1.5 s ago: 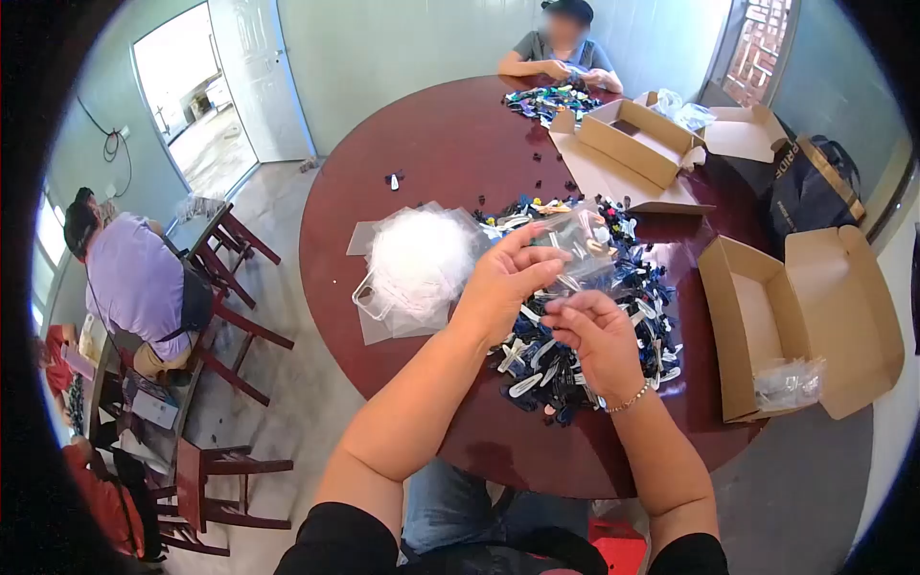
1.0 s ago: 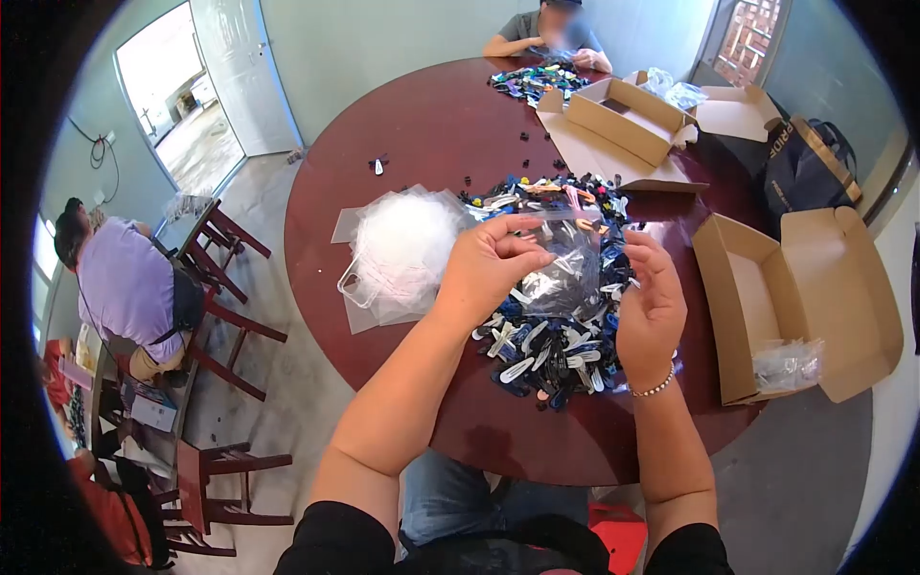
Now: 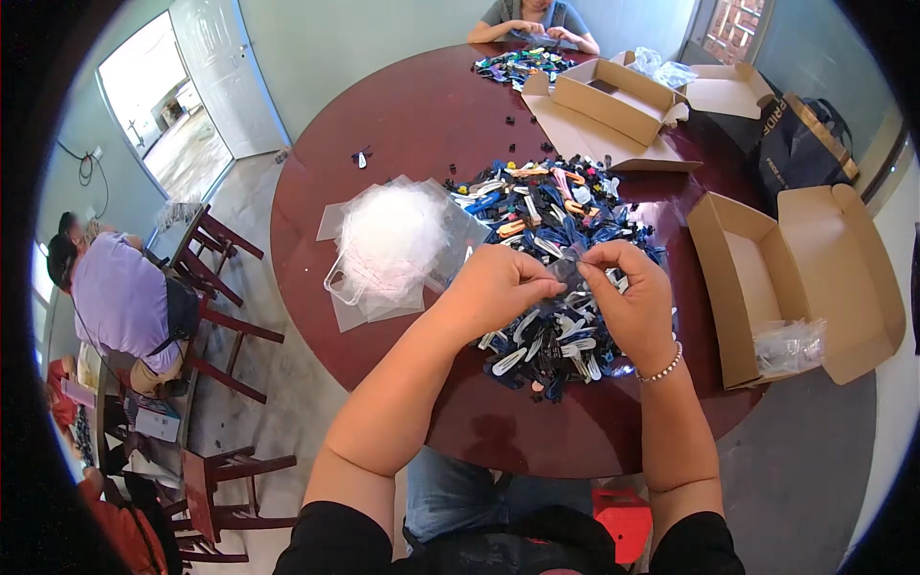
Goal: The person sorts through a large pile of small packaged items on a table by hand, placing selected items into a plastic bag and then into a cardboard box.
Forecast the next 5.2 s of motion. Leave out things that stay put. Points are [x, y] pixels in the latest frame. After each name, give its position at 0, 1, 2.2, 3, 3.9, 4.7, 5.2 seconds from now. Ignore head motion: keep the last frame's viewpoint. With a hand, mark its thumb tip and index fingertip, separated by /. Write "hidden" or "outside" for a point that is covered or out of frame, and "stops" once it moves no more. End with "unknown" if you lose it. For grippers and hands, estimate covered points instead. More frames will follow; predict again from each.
clear plastic zip bag: [566, 276] [570, 280] [579, 276] [576, 269] [539, 294] [531, 253] [529, 256]
left hand: [553, 291]/[548, 288] [552, 298]/[547, 300] [537, 285]/[550, 278] [529, 275]/[544, 264] [550, 308]/[564, 270] [536, 281]/[526, 234] [531, 280]/[528, 233]
right hand: [586, 269]/[590, 262] [590, 283]/[592, 256] [574, 297]/[566, 281] [577, 287]/[560, 268] [546, 325]/[540, 299] [619, 278]/[621, 259] [589, 290]/[590, 279]

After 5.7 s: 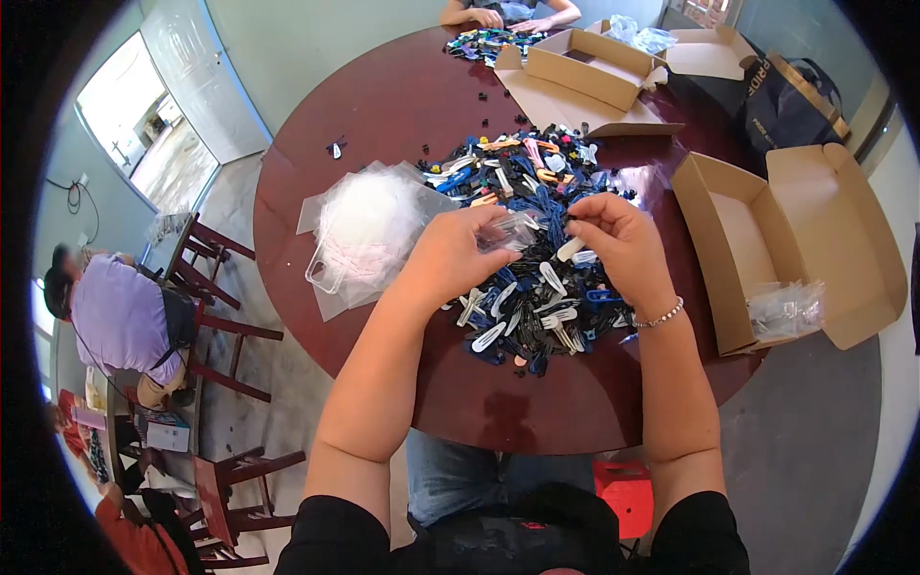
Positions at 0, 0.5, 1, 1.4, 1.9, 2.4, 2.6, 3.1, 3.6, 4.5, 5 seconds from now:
clear plastic zip bag: [506, 233] [524, 246] [523, 230] [511, 210] [516, 214] [516, 220] [516, 218] [526, 226] [535, 229] [475, 203] [484, 205]
small black claw clip: [569, 220] [545, 220] [553, 225] hidden hidden hidden hidden hidden hidden hidden hidden
beige hair clip: hidden hidden hidden hidden [576, 267] [552, 321] [560, 301] [583, 241] [554, 235] [489, 224] [490, 229]
left hand: [513, 258]/[505, 218] [531, 286]/[539, 245] [537, 275]/[543, 238] [525, 251]/[525, 222] [525, 257]/[525, 227] [526, 260]/[527, 230] [526, 259]/[526, 230] [532, 267]/[531, 237] [541, 284]/[557, 247] [464, 172]/[511, 188] [481, 183]/[513, 197]
right hand: [571, 228]/[568, 216] [558, 237]/[558, 218] [563, 235]/[560, 219] [580, 291]/[579, 281] [590, 271]/[596, 261] [559, 322]/[559, 312] [548, 324]/[548, 311] [591, 235]/[594, 229] [567, 244]/[567, 226] [535, 308]/[521, 293] [549, 275]/[540, 261]

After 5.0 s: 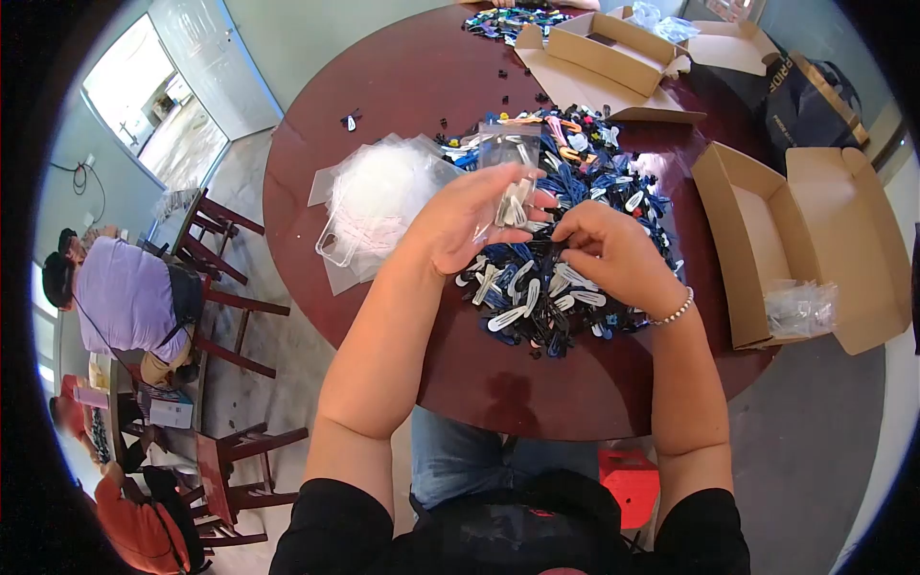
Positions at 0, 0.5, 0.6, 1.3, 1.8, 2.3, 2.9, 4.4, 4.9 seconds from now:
clear plastic zip bag: [507, 180] [528, 184] [532, 184] [524, 183] [531, 196] [527, 186] [526, 184] [760, 203] [799, 306]
beige hair clip: [513, 204] [528, 196] [535, 197] [533, 216] hidden hidden hidden [743, 209] hidden
small black claw clip: hidden [592, 209] [594, 195] [543, 184] hidden hidden hidden hidden hidden
left hand: [506, 156]/[538, 173] [542, 200]/[551, 194] [546, 209]/[554, 197] [509, 183]/[571, 179] [525, 188]/[574, 201] [531, 183]/[560, 194] [528, 181]/[555, 193] [545, 210]/[563, 208] [538, 205]/[557, 201]
right hand: [571, 255]/[563, 240] [596, 225]/[588, 193] [597, 218]/[592, 184] [617, 195]/[611, 169] [589, 209]/[587, 170] [600, 257]/[591, 237] [585, 244]/[579, 231] [794, 192]/[794, 186] [789, 306]/[799, 296]

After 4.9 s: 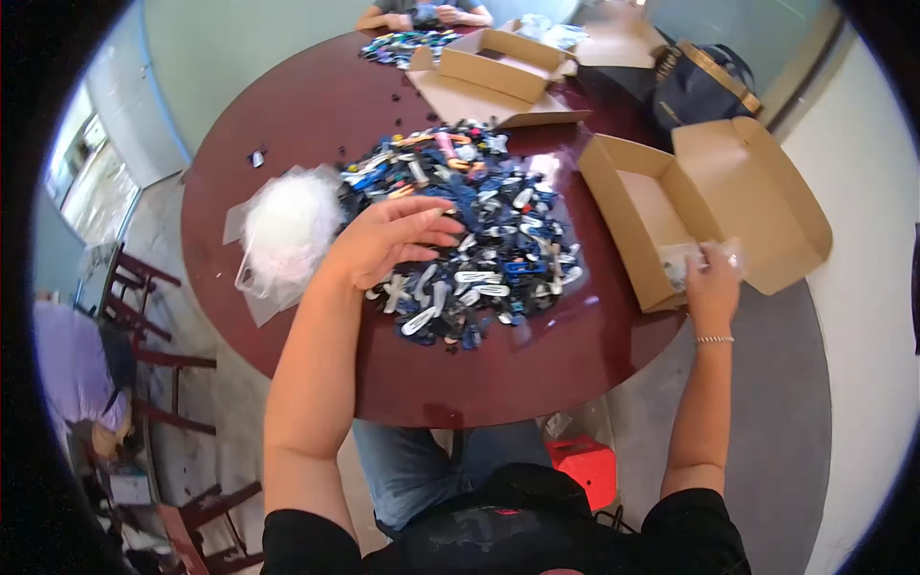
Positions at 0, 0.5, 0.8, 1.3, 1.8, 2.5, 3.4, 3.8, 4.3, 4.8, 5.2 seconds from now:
clear plastic zip bag: hidden [359, 241] [360, 238] [416, 188] [417, 199] [426, 216] [415, 220] [422, 231] [430, 203] [433, 208] [436, 210]
left hand: [431, 211]/[449, 206] [311, 157]/[335, 155] [319, 161]/[335, 164] [400, 182]/[411, 179] [418, 204]/[420, 200] [430, 218]/[435, 209] [424, 230]/[436, 197] [438, 250]/[443, 211] [426, 229]/[414, 195] [430, 231]/[418, 199] [431, 233]/[422, 202]
right hand: [690, 263]/[699, 253] [460, 262]/[454, 232] [394, 237]/[376, 218] [446, 194]/[438, 197] [442, 203]/[439, 175] [442, 210]/[441, 199] [436, 241]/[422, 225] [444, 265]/[428, 252] [510, 289]/[504, 270] [512, 311]/[502, 289] [505, 291]/[498, 278]

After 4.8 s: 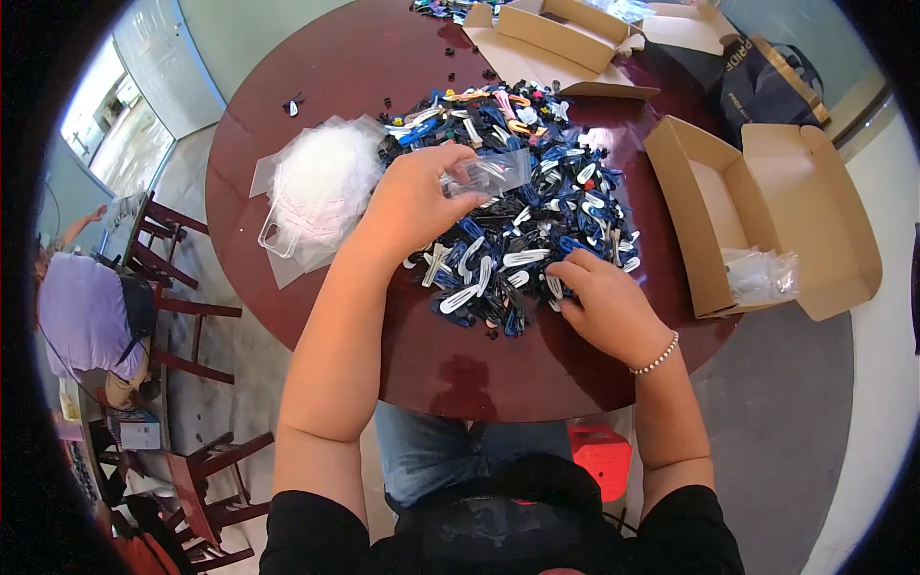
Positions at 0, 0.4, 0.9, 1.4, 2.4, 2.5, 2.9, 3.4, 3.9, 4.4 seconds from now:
clear plastic zip bag: [489, 174] [493, 176] [493, 170] [491, 175] [478, 150] [480, 153] [485, 160] [495, 171] [484, 152] [489, 159]
small white hair clip: [553, 286] [550, 264] [545, 154] [498, 150] hidden hidden hidden hidden hidden hidden
small white hair clip: hidden hidden hidden hidden [560, 206] [561, 205] [571, 194] [566, 162] hidden hidden
left hand: [482, 200]/[471, 161] [484, 202]/[476, 165] [480, 198]/[476, 153] [484, 203]/[481, 154] [473, 184]/[458, 137] [473, 184]/[457, 135] [480, 188]/[467, 141] [481, 198]/[478, 145] [484, 188]/[470, 133] [482, 188]/[464, 135]
right hand: [564, 300]/[556, 274] [559, 277]/[554, 261] [557, 188]/[553, 171] [531, 174]/[523, 153] [560, 211]/[556, 200] [562, 211]/[559, 200] [570, 199]/[572, 193] [570, 172]/[573, 161] [573, 182]/[568, 172] [598, 294]/[595, 274]

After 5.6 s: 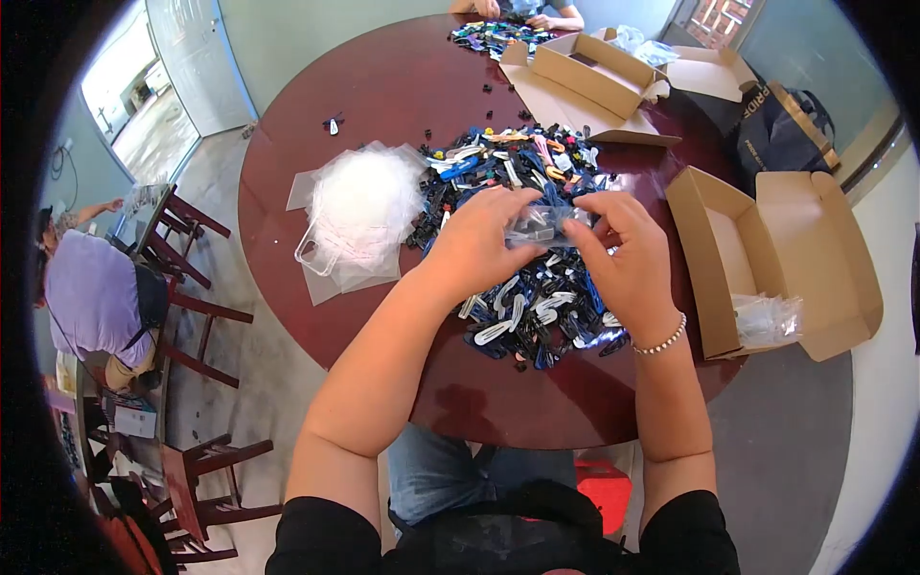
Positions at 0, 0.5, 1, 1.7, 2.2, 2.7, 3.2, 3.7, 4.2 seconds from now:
clear plastic zip bag: [548, 227] [554, 244] [680, 239] [755, 325] stops
clear plastic zip bag: hidden hidden hidden hidden hidden hidden hidden [391, 189] [402, 157]
left hand: [534, 249]/[535, 195] [548, 278]/[560, 196] [539, 244]/[536, 188] [543, 243]/[538, 199] [517, 200]/[503, 177] [495, 182]/[484, 158] [528, 211]/[524, 191] [514, 197]/[511, 185] [489, 182]/[483, 163]
right hand: [572, 231]/[579, 211] [584, 235]/[573, 229] [711, 228]/[703, 218] [764, 288]/[767, 278] [539, 283]/[527, 261] [404, 255]/[385, 232] [400, 204]/[396, 188] [393, 180]/[408, 178] [442, 146]/[445, 143]

